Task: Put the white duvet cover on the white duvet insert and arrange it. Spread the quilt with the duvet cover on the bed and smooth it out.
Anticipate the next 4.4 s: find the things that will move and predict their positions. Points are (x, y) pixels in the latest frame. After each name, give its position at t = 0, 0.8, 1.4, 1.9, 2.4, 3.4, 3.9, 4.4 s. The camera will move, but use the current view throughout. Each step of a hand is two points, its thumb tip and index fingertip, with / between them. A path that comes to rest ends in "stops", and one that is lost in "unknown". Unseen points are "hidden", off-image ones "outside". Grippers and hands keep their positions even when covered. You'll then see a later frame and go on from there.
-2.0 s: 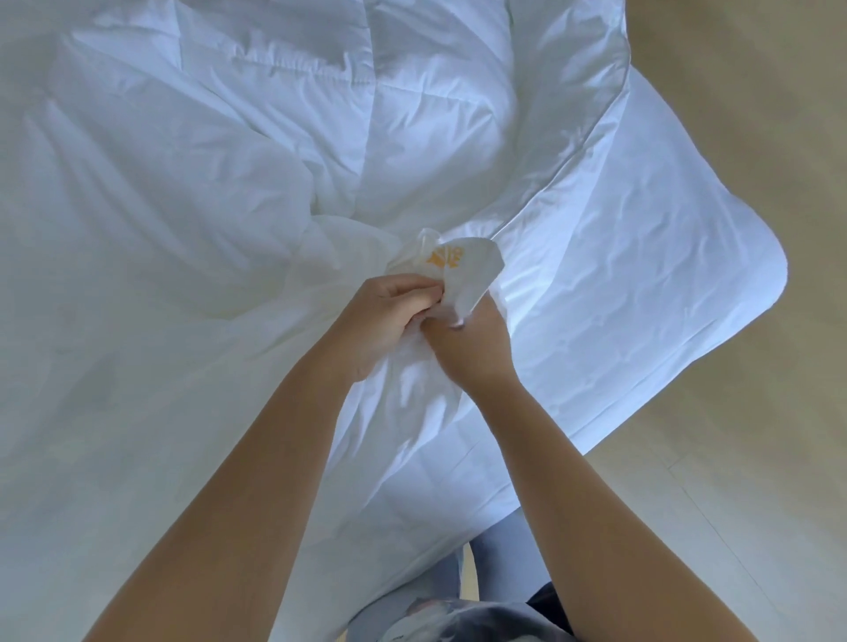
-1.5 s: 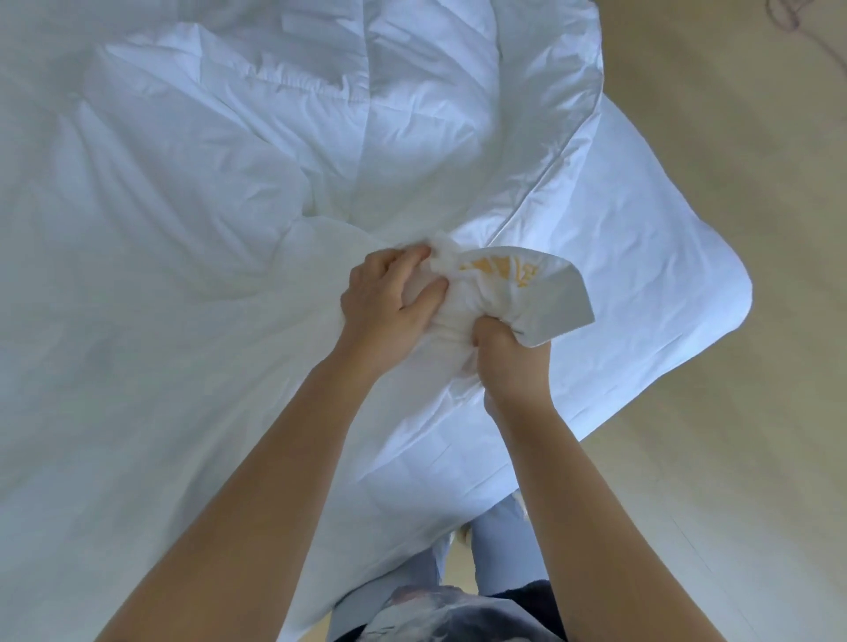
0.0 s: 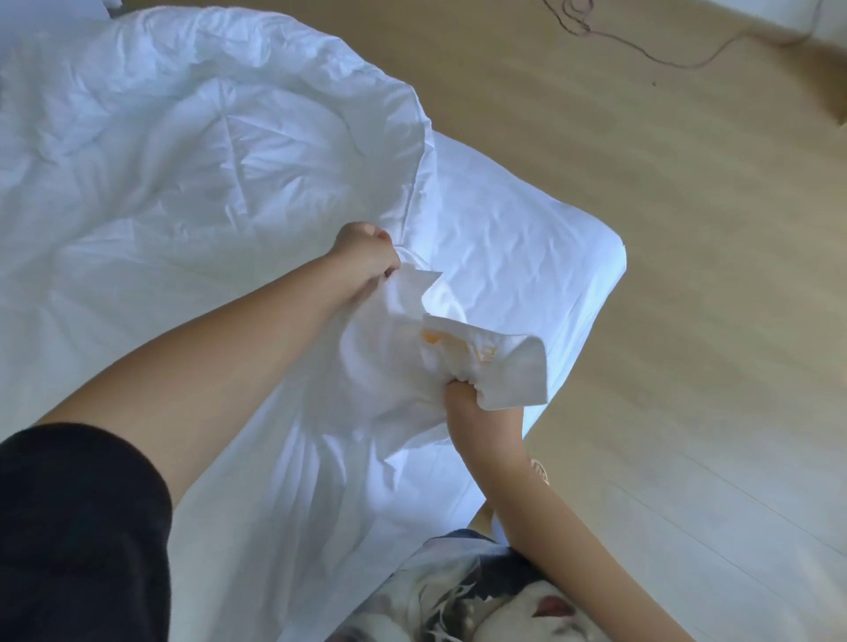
white duvet cover: (291, 410) (244, 451) (401, 356) (438, 408) outside stops
white quilted duvet insert: (238, 172) (243, 236) (371, 132) (394, 224) (239, 281) stops
left hand: (385, 269)/(393, 251) (444, 422)/(420, 376) (551, 229)/(567, 214) (561, 339)/(529, 332) (600, 257)/(558, 268) outside outside outside
right hand: (460, 384)/(472, 389) (475, 384)/(482, 370) (562, 164)/(543, 145) (574, 281)/(567, 266) (605, 213)/(587, 209) outside outside outside

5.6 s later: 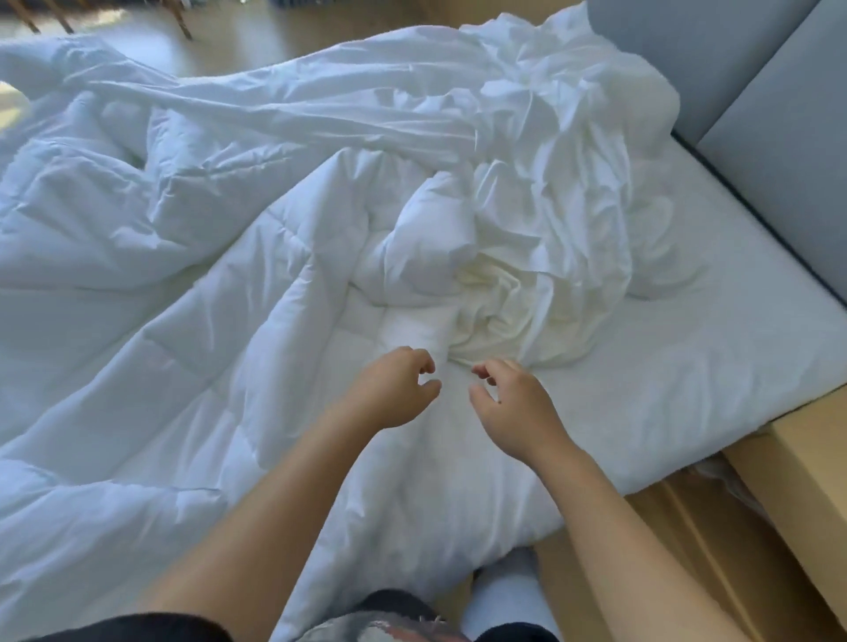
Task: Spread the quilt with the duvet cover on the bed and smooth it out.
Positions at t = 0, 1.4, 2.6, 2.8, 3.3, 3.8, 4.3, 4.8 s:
white duvet cover: (529, 172) (511, 148) (457, 135) (447, 159) (468, 168) (568, 191) (569, 194) (587, 192)
white quilted duvet insert: (212, 331) (291, 261) (295, 235) (252, 298) (344, 265) hidden hidden hidden
left hand: (439, 377)/(432, 363) (409, 210)/(412, 197) (449, 223)/(439, 225) (373, 274)/(359, 281) (515, 242)/(500, 211) (654, 253)/(626, 231) (638, 267)/(607, 251) (630, 236)/(637, 238)
right hand: (474, 376)/(468, 361) (464, 200)/(459, 202) (405, 211)/(416, 214) (400, 264)/(406, 271) (523, 227)/(516, 223) (674, 245)/(673, 243) (633, 243)/(633, 248) (630, 235)/(619, 244)

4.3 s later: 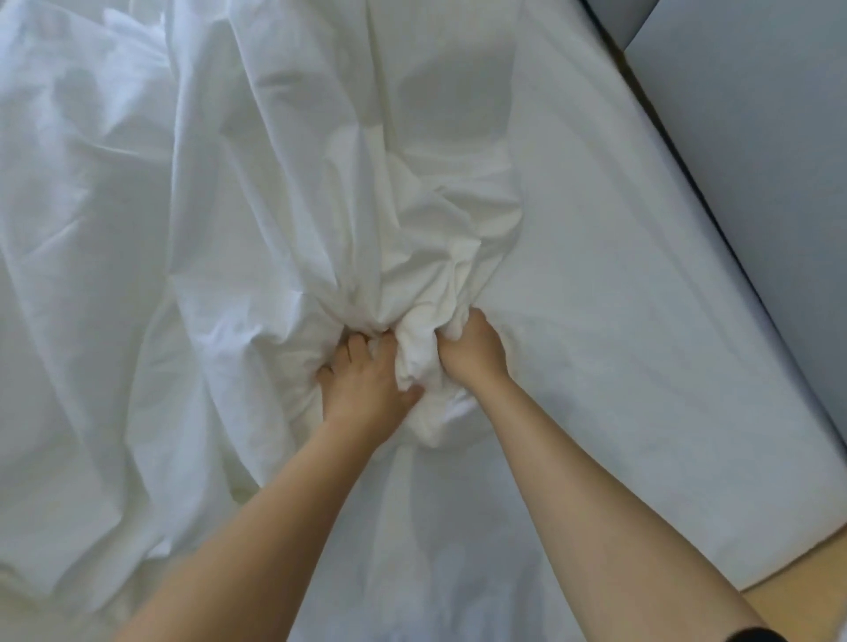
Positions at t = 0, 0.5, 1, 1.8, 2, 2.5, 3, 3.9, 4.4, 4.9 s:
white duvet cover: (265, 238) (230, 277) (196, 366) outside (418, 625) outside outside (436, 632) outside outside
left hand: (424, 383)/(381, 337) (361, 362)/(371, 372) (426, 433)/(387, 468) outside outside outside outside outside outside outside
right hand: (428, 321)/(448, 315) (364, 357)/(365, 356) (505, 494)/(498, 491) outside outside outside outside outside outside outside

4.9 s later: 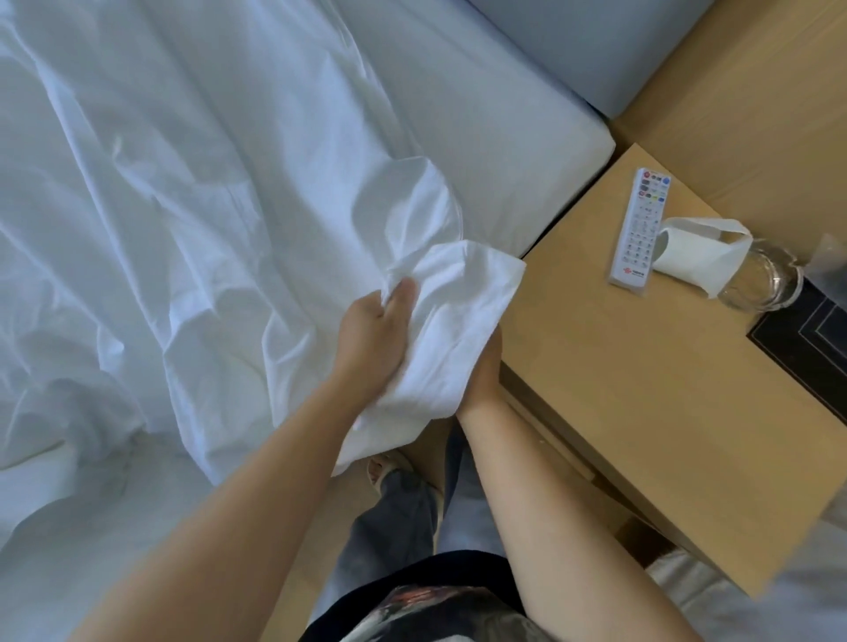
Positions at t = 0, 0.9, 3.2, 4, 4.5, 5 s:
white duvet cover: (225, 238) (196, 244) (92, 178) (154, 213) outside (327, 92)
left hand: (402, 270)/(396, 319) (380, 257)/(398, 278) (373, 265)/(358, 264) (503, 341)/(480, 354) (602, 36)/outside (509, 168)/(480, 176)
right hand: (457, 306)/(447, 311) (391, 417)/(390, 444) (459, 270)/(427, 297) (449, 241)/(430, 236) outside (577, 123)/(585, 109)

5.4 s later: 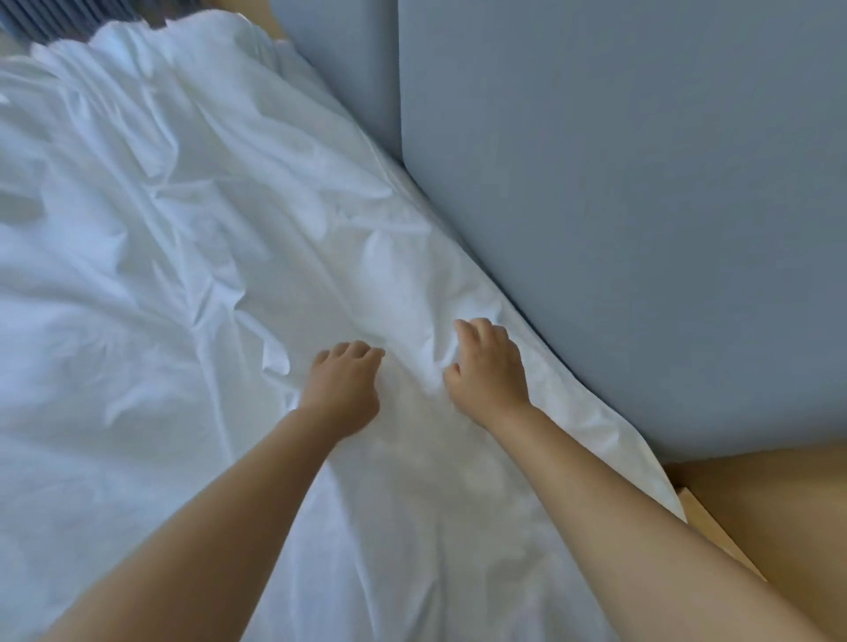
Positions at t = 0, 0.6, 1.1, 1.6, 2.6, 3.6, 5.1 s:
white duvet cover: (238, 318) (216, 231) (181, 232) (211, 187) (252, 197) outside outside
left hand: (365, 373)/(382, 332) (280, 269)/(266, 278) (243, 279)/(228, 275) (319, 160)/(296, 190) (376, 214)/(357, 196) outside outside
right hand: (461, 357)/(458, 324) (364, 293)/(355, 291) (310, 247)/(320, 218) (329, 185)/(336, 191) (398, 197)/(399, 203) outside outside

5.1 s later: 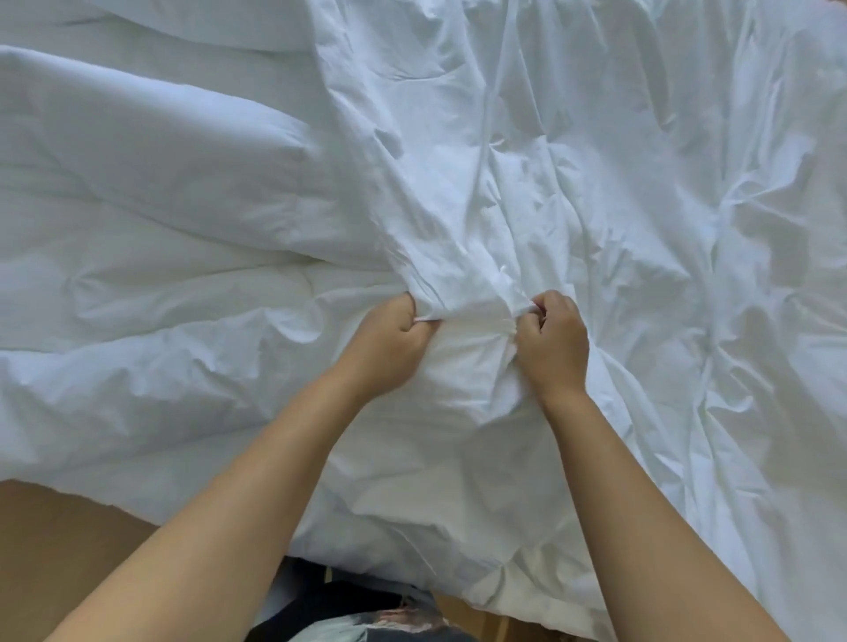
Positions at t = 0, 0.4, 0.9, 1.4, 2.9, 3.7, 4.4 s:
white duvet cover: (596, 265) (593, 275) (609, 314) (589, 280) (572, 227) (328, 202) (331, 270)
white quilted duvet insert: (185, 252) (185, 252) (185, 252) (185, 252) outside outside outside
left hand: (444, 301)/(450, 307) (437, 283)/(439, 312) (472, 362)/(485, 355) (444, 318)/(443, 330) (318, 181)/(348, 171) (56, 256)/(98, 244) (17, 134)/(1, 179)
right hand: (537, 316)/(530, 320) (375, 369)/(432, 332) (502, 375)/(506, 343) (383, 355)/(409, 333) (192, 278)/(210, 171) outside (80, 258)/(147, 208)

